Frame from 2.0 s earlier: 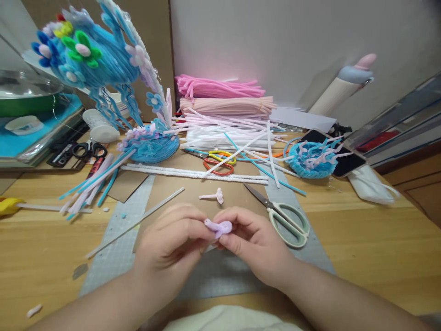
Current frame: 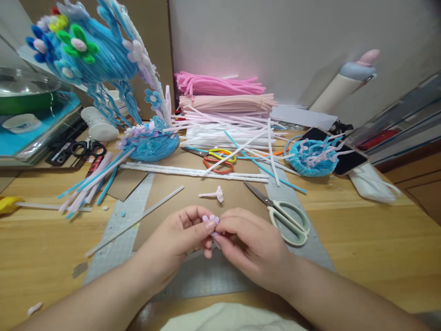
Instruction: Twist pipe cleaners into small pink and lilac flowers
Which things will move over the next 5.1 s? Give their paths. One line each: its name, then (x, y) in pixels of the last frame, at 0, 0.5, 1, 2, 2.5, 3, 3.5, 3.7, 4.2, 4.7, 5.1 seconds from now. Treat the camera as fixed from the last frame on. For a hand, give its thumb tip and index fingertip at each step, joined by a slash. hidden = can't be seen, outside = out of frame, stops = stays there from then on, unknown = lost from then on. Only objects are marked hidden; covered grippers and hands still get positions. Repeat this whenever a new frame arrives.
lilac pipe cleaner flower: (212, 223) (214, 232) (212, 227) (207, 222) (209, 218) (210, 223) (216, 220) (218, 220) (216, 232) (219, 231) (215, 220)
left hand: (222, 221)/(218, 227) (220, 222)/(216, 236) (221, 221)/(214, 231) (226, 224)/(218, 224) (223, 224)/(220, 230) (220, 219)/(217, 233) (225, 224)/(220, 225) (223, 225)/(220, 222) (220, 232)/(214, 227) (215, 237)/(217, 244) (213, 229)/(212, 236)
right hand: (222, 237)/(211, 236) (219, 237)/(212, 235) (220, 230)/(216, 238) (220, 233)/(222, 243) (220, 231)/(223, 246) (222, 230)/(219, 240) (220, 229)/(219, 230) (217, 226)/(215, 218) (216, 220)/(217, 227) (216, 217)/(221, 222) (218, 233)/(214, 232)

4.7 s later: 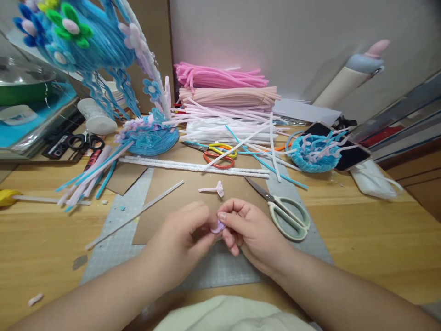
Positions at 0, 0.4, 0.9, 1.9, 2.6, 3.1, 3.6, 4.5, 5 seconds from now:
lilac pipe cleaner flower: (219, 225) (215, 214) (218, 211) (217, 215) (218, 234) (214, 224) (213, 210) (216, 219) (220, 222)
left hand: (215, 231)/(217, 238) (212, 223)/(212, 229) (209, 220)/(211, 225) (208, 228)/(207, 236) (218, 236)/(206, 245) (225, 226)/(220, 220) (223, 219)/(208, 220) (227, 227)/(219, 226) (221, 221)/(218, 223)
right hand: (216, 211)/(221, 216) (218, 226)/(214, 225) (216, 220)/(217, 221) (213, 223)/(215, 222) (214, 235)/(215, 239) (218, 216)/(219, 215) (218, 221)/(213, 224) (223, 228)/(227, 242) (220, 221)/(223, 225)

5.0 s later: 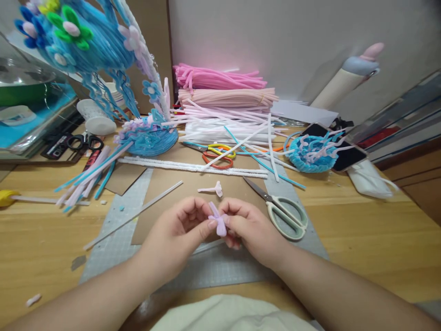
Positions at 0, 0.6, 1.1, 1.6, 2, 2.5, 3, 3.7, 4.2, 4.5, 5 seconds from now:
lilac pipe cleaner flower: (218, 222) (217, 213) (216, 217) (216, 217) (210, 218) (211, 221) (210, 226) (210, 219) (211, 216) (214, 216) (214, 219)
left hand: (220, 221)/(216, 222) (213, 225)/(218, 228) (217, 215)/(211, 219) (216, 213)/(213, 220) (221, 220)/(214, 220) (219, 215)/(216, 219) (211, 216)/(214, 222) (223, 225)/(216, 222) (217, 226)/(217, 223) (218, 225)/(219, 223) (221, 222)/(218, 221)
right hand: (219, 220)/(221, 224) (218, 218)/(218, 208) (216, 230)/(217, 201) (220, 221)/(219, 233) (218, 227)/(219, 238) (219, 225)/(218, 235) (215, 237)/(216, 245) (221, 226)/(214, 226) (221, 228)/(216, 232) (222, 225)/(218, 230) (219, 225)/(219, 234)

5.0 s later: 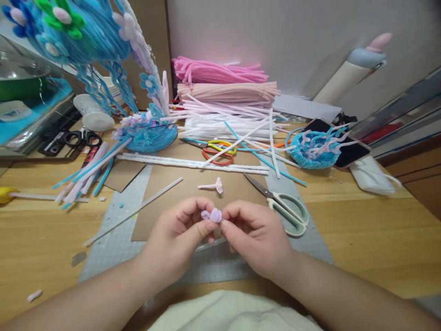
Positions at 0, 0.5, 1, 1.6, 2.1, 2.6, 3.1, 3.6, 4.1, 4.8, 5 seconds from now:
lilac pipe cleaner flower: (214, 216) (218, 220) (219, 214) (217, 223) (215, 236) (211, 206) (215, 212) (217, 213) (215, 216) stops
left hand: (221, 219)/(218, 217) (221, 220)/(220, 222) (219, 216)/(216, 215) (215, 221)/(214, 230) (221, 231)/(213, 239) (211, 207)/(206, 210) (212, 215)/(210, 214) (220, 218)/(215, 228) (217, 215)/(208, 221) (223, 216)/(218, 218) (223, 222)/(217, 223)
right hand: (219, 222)/(219, 230) (217, 221)/(222, 225) (214, 220)/(219, 220) (215, 223)/(215, 225) (217, 234)/(213, 238) (214, 213)/(217, 213) (224, 217)/(222, 222) (225, 222)/(224, 227) (215, 217)/(218, 222) (220, 218)/(222, 226) (216, 221)/(218, 231)

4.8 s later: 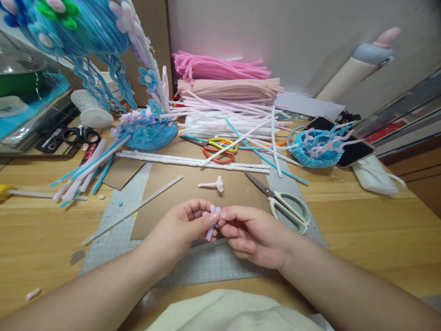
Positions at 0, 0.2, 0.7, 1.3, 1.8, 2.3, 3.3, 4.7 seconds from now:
left hand: (224, 216)/(219, 217) (224, 222)/(218, 222) (223, 218)/(218, 231) (227, 217)/(216, 236) (220, 213)/(219, 220) (209, 217)/(212, 223) (220, 214)/(214, 236) (223, 221)/(216, 227)
right hand: (221, 217)/(223, 226) (217, 220)/(218, 230) (213, 222)/(226, 230) (216, 229)/(223, 233) (217, 219)/(221, 225) (215, 215)/(223, 225) (215, 227)/(221, 230) (223, 220)/(216, 222)

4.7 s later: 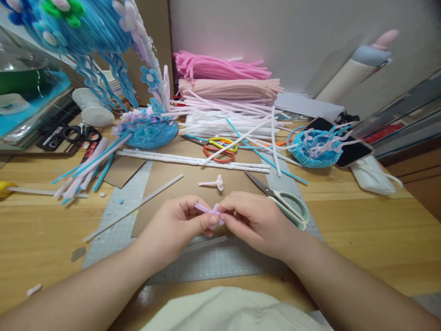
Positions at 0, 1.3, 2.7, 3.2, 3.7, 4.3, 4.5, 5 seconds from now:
lilac pipe cleaner flower: (214, 214) (210, 203) (217, 218) (218, 214) (216, 202) (213, 211) (212, 214) (212, 217)
left hand: (223, 219)/(216, 225) (220, 212)/(216, 209) (220, 215)/(211, 218) (223, 215)/(217, 220) (218, 205)/(213, 215) (221, 208)/(214, 214) (224, 219)/(219, 216) (220, 210)/(215, 220)
right hand: (224, 218)/(216, 219) (220, 208)/(220, 207) (213, 221)/(212, 225) (213, 211)/(217, 218) (223, 196)/(219, 204) (215, 214)/(217, 220) (213, 220)/(216, 224) (215, 222)/(221, 226)

